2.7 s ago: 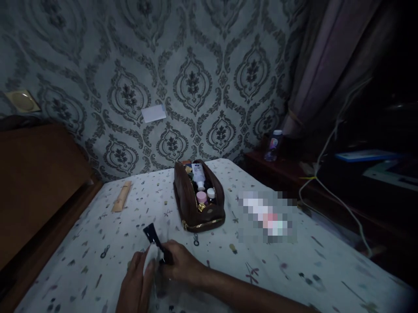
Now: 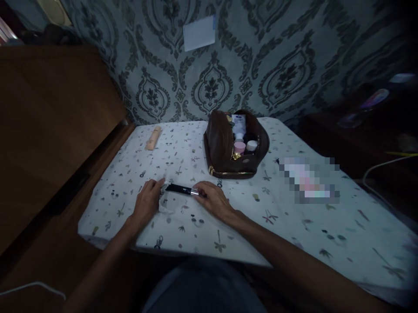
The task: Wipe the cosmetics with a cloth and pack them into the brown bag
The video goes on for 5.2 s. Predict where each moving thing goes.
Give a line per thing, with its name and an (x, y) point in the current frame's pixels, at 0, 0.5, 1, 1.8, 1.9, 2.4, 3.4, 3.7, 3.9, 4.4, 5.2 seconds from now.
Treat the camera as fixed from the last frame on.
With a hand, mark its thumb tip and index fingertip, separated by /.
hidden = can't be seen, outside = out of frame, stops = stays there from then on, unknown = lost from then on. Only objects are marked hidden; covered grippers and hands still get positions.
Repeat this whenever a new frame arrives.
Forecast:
black cosmetic tube: (181, 189) (179, 187) (177, 183) (182, 183) (183, 183) (176, 179) (184, 184) (186, 188) (181, 185) (173, 180) (183, 186)
white cloth: (166, 198) (168, 206) (188, 197) (173, 179) (173, 179) (188, 191) (177, 182) (184, 181) (172, 180) (184, 189) (173, 186)
left hand: (158, 190)/(164, 180) (161, 203)/(169, 196) (179, 198)/(194, 187) (164, 183)/(173, 173) (165, 182)/(172, 173) (182, 194)/(194, 184) (170, 184)/(180, 175) (177, 190)/(186, 181) (162, 183)/(172, 174) (174, 195)/(187, 182) (164, 190)/(174, 177)

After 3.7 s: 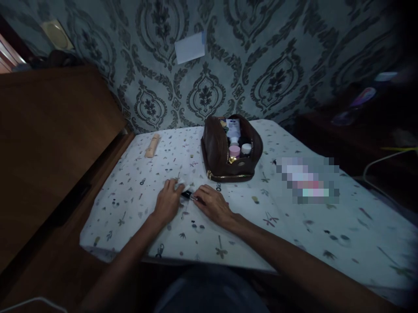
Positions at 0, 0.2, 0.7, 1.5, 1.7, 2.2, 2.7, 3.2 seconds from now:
black cosmetic tube: (185, 194) (180, 191) (173, 186) (182, 192) (180, 187) (184, 189) stops
white cloth: (184, 186) (171, 186) (183, 195) (173, 192) (191, 197) (170, 187) (172, 185) (173, 189)
left hand: (177, 195)/(185, 187) (162, 190)/(171, 180) (174, 201)/(186, 188) (164, 197)/(173, 183) (177, 207)/(190, 190) (160, 193)/(169, 179) (168, 192)/(177, 181) (166, 192)/(175, 180)

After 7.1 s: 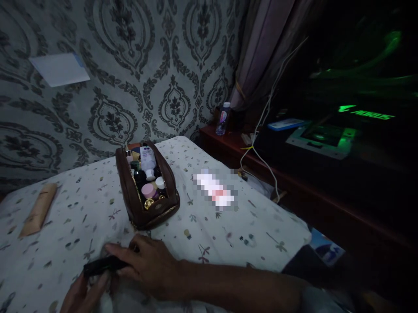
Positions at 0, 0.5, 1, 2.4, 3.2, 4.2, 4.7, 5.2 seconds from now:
black cosmetic tube: (106, 264) (96, 269) (92, 282) (171, 202) (148, 200) (111, 266) (113, 307) outside
white cloth: hidden hidden (74, 295) (131, 194) (126, 198) hidden hidden (131, 291)
right hand: (111, 280)/(108, 247) (110, 282)/(111, 275) (107, 301)/(105, 283) (166, 209)/(159, 199) (144, 202)/(143, 197) (114, 302)/(113, 275) (126, 312)/(120, 298) (145, 285)/(145, 284)

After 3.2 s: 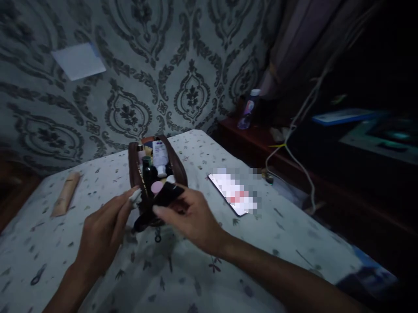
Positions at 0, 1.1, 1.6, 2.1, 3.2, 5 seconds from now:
black cosmetic tube: (157, 205) (117, 268) (122, 298) (107, 301) (104, 306) (101, 302)
white cloth: (135, 197) hidden hidden (140, 287) (139, 283) outside
right hand: (152, 208)/(152, 200) (117, 309)/(119, 277) (134, 305)/(129, 291) (153, 282)/(153, 283) (147, 286)/(148, 286) (146, 304)/(141, 301)

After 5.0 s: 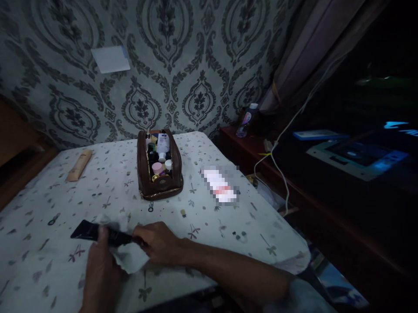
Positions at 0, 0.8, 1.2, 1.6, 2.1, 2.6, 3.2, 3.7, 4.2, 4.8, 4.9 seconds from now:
black cosmetic tube: (104, 235) (102, 234) (101, 241) (105, 227) (111, 234) (106, 222) (120, 207) (115, 210) (128, 232) (161, 205) (173, 181)
white cloth: (127, 252) (130, 257) (89, 257) (126, 252) (99, 243) (132, 254) (139, 247) (124, 237) (128, 214) (145, 199) (141, 190)
left hand: (115, 229)/(117, 231) (118, 224)/(120, 230) (66, 209)/(81, 212) (119, 213)/(121, 218) (65, 210)/(88, 208) (108, 213)/(123, 213) (134, 231)/(134, 224) (120, 213)/(123, 210) (135, 222)/(133, 225) (145, 191)/(145, 204) (142, 183)/(142, 191)
right hand: (136, 246)/(132, 244) (127, 252)/(130, 255) (126, 259)/(130, 251) (130, 251)/(139, 244) (123, 248)/(134, 249) (122, 237)/(134, 242) (132, 222)/(139, 222) (133, 227)/(139, 230) (137, 213)/(137, 198) (169, 194)/(167, 193) (186, 175)/(184, 175)

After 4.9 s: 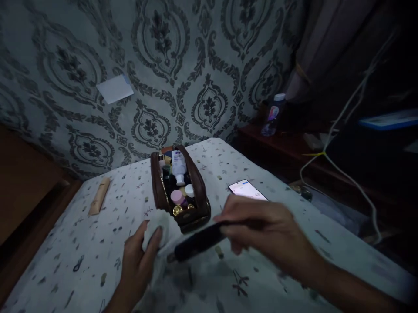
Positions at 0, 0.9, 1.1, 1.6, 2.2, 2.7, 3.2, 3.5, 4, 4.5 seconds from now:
black cosmetic tube: (201, 241) (169, 181) (167, 174) (165, 174) (167, 182) hidden hidden hidden hidden hidden
white cloth: (159, 237) (173, 245) (173, 247) (172, 250) (173, 250) (156, 249) (99, 204) (102, 207) hidden hidden
beige cosmetic tube: (99, 196) (99, 196) (99, 196) (99, 196) (99, 196) (99, 196) (99, 196) (101, 192) (118, 273) (112, 279)
left hand: (159, 228)/(161, 236) (166, 243)/(168, 252) (165, 244)/(168, 256) (167, 244)/(168, 256) (167, 245)/(167, 260) (150, 242)/(149, 256) (91, 200)/(91, 199) (103, 200)/(98, 198) (91, 280)/(107, 259) outside/(83, 294)
right hand: (218, 228)/(216, 227) (165, 169)/(167, 174) (169, 161)/(170, 167) (163, 160)/(165, 163) (169, 177)/(167, 183) (171, 168)/(161, 164) (159, 220)/(154, 223) (150, 254)/(144, 258) (130, 293)/(127, 257) (132, 297)/(123, 278)

